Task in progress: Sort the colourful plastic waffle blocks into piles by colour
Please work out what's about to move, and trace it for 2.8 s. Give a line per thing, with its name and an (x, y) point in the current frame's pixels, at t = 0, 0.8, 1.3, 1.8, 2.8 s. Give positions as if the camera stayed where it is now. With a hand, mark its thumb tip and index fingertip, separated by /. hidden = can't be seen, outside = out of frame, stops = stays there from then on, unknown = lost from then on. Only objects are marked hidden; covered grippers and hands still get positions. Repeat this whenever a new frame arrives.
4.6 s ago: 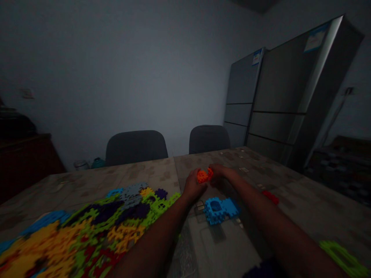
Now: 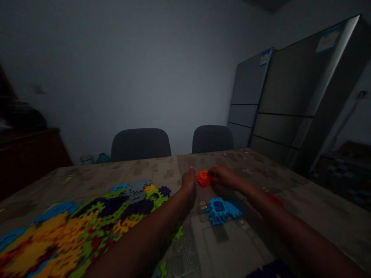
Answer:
stack of orange waffle blocks: (203, 178) (202, 180) (207, 179) (207, 178) (197, 182)
left hand: (196, 165)/(198, 169) (197, 168)/(200, 172) (201, 171)/(197, 168) (206, 172)/(203, 170) (151, 194)/(154, 179)
right hand: (213, 180)/(206, 178) (210, 180)/(200, 177) (215, 170)/(204, 166) (209, 181)/(211, 180) unknown

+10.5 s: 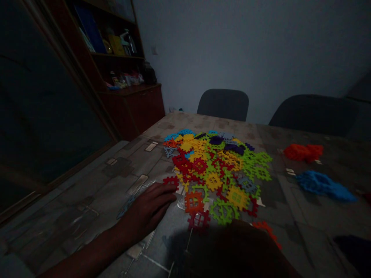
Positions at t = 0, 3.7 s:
orange waffle block: (266, 233) (316, 143)
right hand: (221, 277)/(210, 253) (317, 153)/(311, 140)

